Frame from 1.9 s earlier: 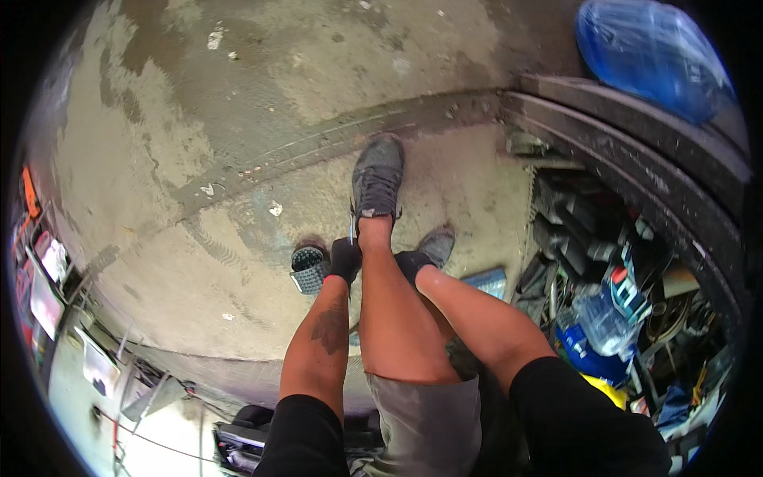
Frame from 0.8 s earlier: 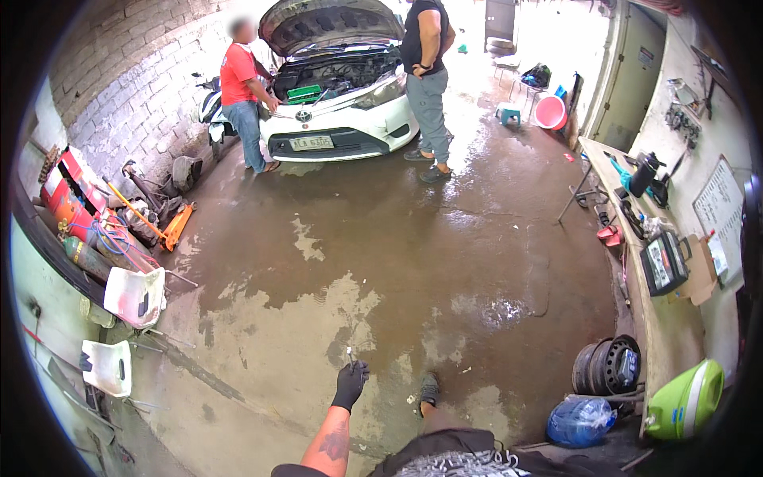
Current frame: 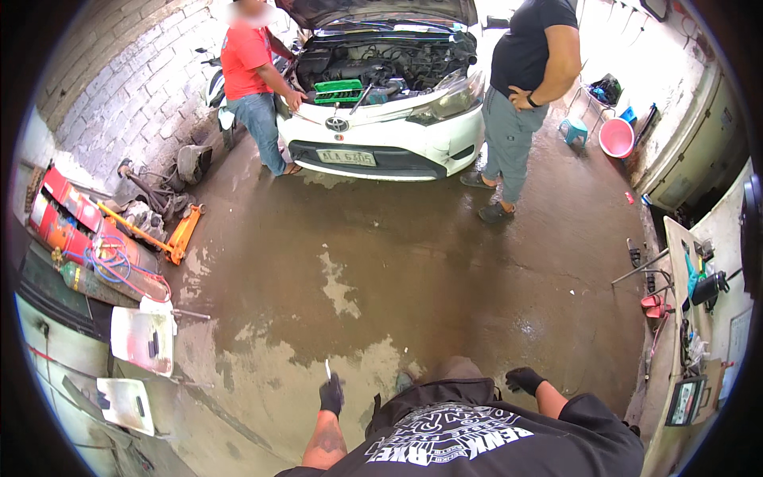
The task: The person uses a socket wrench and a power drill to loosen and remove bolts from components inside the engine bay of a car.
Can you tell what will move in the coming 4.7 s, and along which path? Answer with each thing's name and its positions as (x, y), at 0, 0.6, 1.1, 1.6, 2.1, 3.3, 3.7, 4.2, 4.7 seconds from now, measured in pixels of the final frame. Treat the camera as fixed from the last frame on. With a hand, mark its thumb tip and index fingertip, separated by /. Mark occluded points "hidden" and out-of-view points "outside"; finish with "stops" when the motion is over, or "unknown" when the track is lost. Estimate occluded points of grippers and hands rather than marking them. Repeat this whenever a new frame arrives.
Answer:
silver combination wrench: (328, 371) (378, 207) (358, 121) (363, 96) (400, 72) (430, 127) hidden hidden hidden
left hand: (333, 374)/(344, 384) (381, 212)/(380, 214) (361, 124)/(359, 125) (364, 97)/(363, 99) (399, 72)/(399, 74) (432, 128)/(431, 130) (429, 133)/(430, 134) (438, 147)/(437, 147) (430, 127)/(430, 130)
right hand: (507, 373)/(505, 376) (503, 240)/(503, 247) (451, 151)/(453, 153) (453, 119)/(455, 121) (449, 82)/(449, 77) stops

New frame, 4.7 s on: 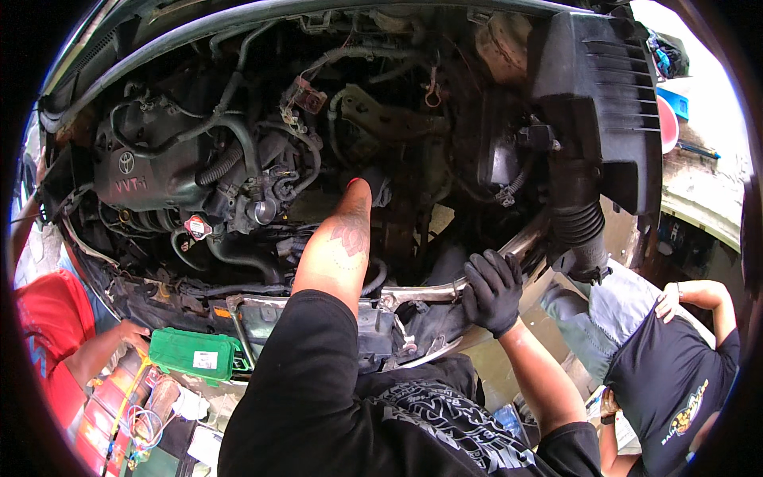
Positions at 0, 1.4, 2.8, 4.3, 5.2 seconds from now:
silver combination wrench: hidden hidden (388, 179) (423, 177) (275, 402)
left hand: (387, 183)/(388, 178) (374, 173)/(374, 164) (396, 173)/(386, 159) (426, 181)/(436, 184) (251, 393)/(250, 388)
right hand: (469, 288)/(469, 267) (464, 291)/(468, 268) (476, 286)/(473, 267) (477, 273)/(471, 257) (461, 269)/(461, 258)

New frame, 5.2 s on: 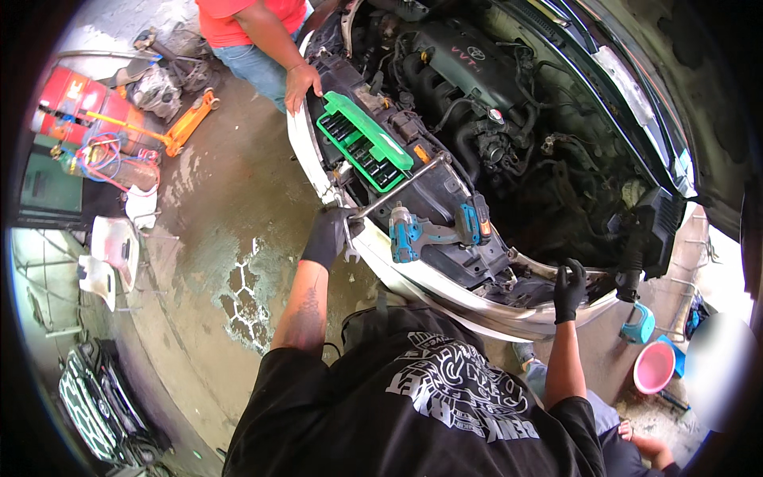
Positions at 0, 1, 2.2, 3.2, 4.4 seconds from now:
silver combination wrench: (348, 238) (354, 127) hidden hidden hidden
long steel breaker bar: (397, 188) (397, 188) (397, 188) (436, 170) (436, 241)
chrome socket extension with socket: hidden hidden (399, 187) (522, 340) (473, 309)
left hand: (350, 208)/(350, 207) (368, 138)/(365, 143) (415, 226)/(420, 221) (445, 181)/(440, 174) (486, 276)/(485, 236)
right hand: (561, 268)/(567, 261) (481, 316)/(485, 311) (401, 252)/(410, 219) (496, 355)/(500, 347) (476, 337)/(495, 308)

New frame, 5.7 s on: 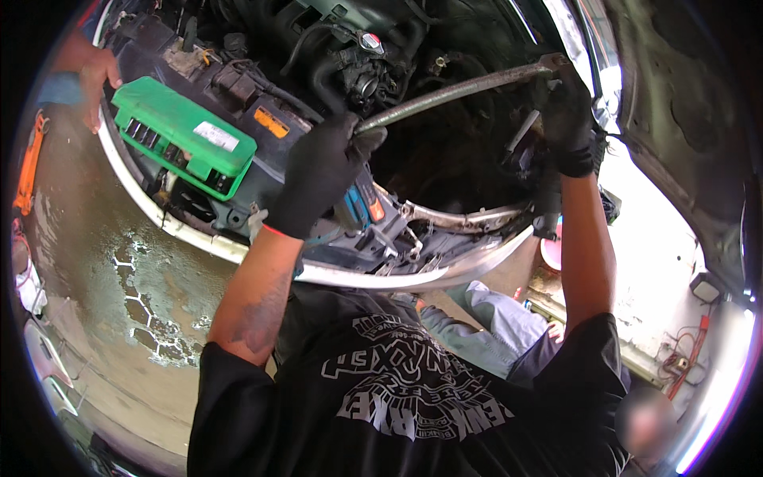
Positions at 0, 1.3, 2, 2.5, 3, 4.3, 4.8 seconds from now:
long steel breaker bar: (447, 94) (421, 87) (407, 94) (438, 99) (423, 105) (444, 113) (433, 103)
chrome socket extension with socket: (522, 131) (477, 103) hidden hidden hidden (479, 99) (465, 80)
left hand: (376, 136)/(355, 135) (388, 119)/(378, 115) (370, 141)/(371, 134) (398, 140)/(390, 140) (396, 139)/(387, 140) (435, 141)/(425, 154) (458, 82)/(451, 87)
right hand: (544, 80)/(546, 64) (475, 53)/(467, 56) (436, 74)/(435, 62) unknown

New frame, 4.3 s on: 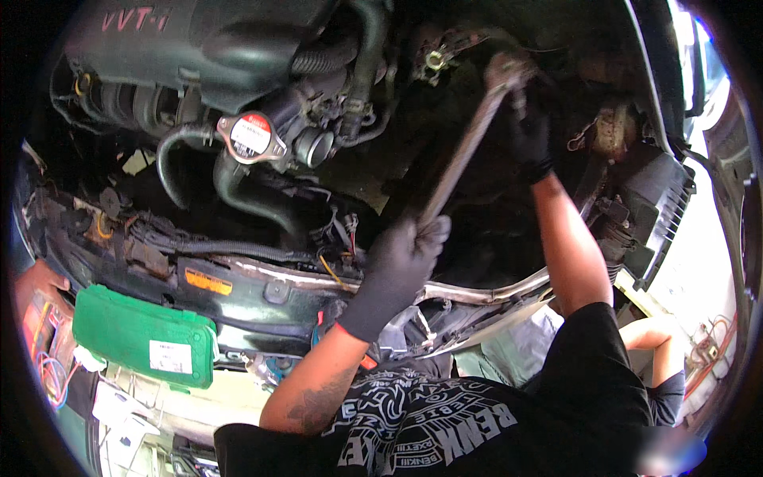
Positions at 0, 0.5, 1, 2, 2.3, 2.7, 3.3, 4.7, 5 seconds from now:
long steel breaker bar: (460, 155) (430, 188) (459, 195) (446, 189) (428, 197) (487, 214) (522, 221) (480, 213) (499, 214)
chrome socket extension with socket: (520, 107) (496, 98) (517, 129) (488, 112) (479, 113) hidden hidden (506, 118) (506, 117)
left hand: (447, 223)/(434, 237) (480, 112)/(469, 111) (524, 116)/(501, 102) (493, 76)/(494, 68) (492, 69)/(497, 55) (502, 83)/(505, 64) (511, 72)/(503, 57) (505, 50)/(490, 34) (488, 35)/(471, 22)
right hand: (507, 106)/(507, 110) (494, 151)/(514, 124) (448, 243)/(422, 268) (434, 269)/(410, 282) (408, 268)/(389, 272) (481, 320)/(453, 310) (553, 301)/(523, 319) (498, 297)/(491, 335) (518, 281)/(509, 343)

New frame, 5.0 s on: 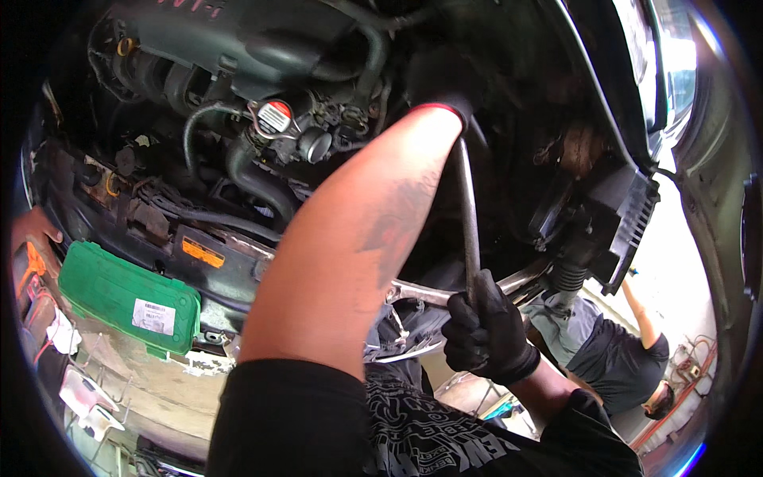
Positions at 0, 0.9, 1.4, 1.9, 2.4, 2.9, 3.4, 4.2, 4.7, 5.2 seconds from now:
long steel breaker bar: (469, 212) (485, 324) (522, 396) outside (348, 454) (313, 450) (354, 468) (505, 364) (433, 237) (518, 157)
chrome socket extension with socket: (478, 132) (489, 378) outside (349, 470) (291, 421) (257, 414) (325, 400) (545, 297) (518, 134) hidden
teal cordless impact driver: (285, 347) (285, 347) (285, 347) (285, 347) (285, 347) (285, 347) (285, 347) (285, 347) (285, 347) (265, 322)
left hand: (472, 69)/(460, 57) (555, 236)/(536, 218) outside (352, 463)/(339, 464) (309, 437)/(316, 426) (278, 434)/(286, 424) (318, 443)/(311, 430) (456, 425)/(450, 402) (409, 346)/(370, 339) (293, 313)/(258, 298)
right hand: (484, 270)/(476, 324) (448, 365)/(443, 372) (454, 419)/(455, 417) outside/(401, 450) (330, 451)/(337, 441) (294, 446)/(301, 435) outside (673, 235)/(670, 178) (498, 29)/(480, 5) (592, 13)/outside

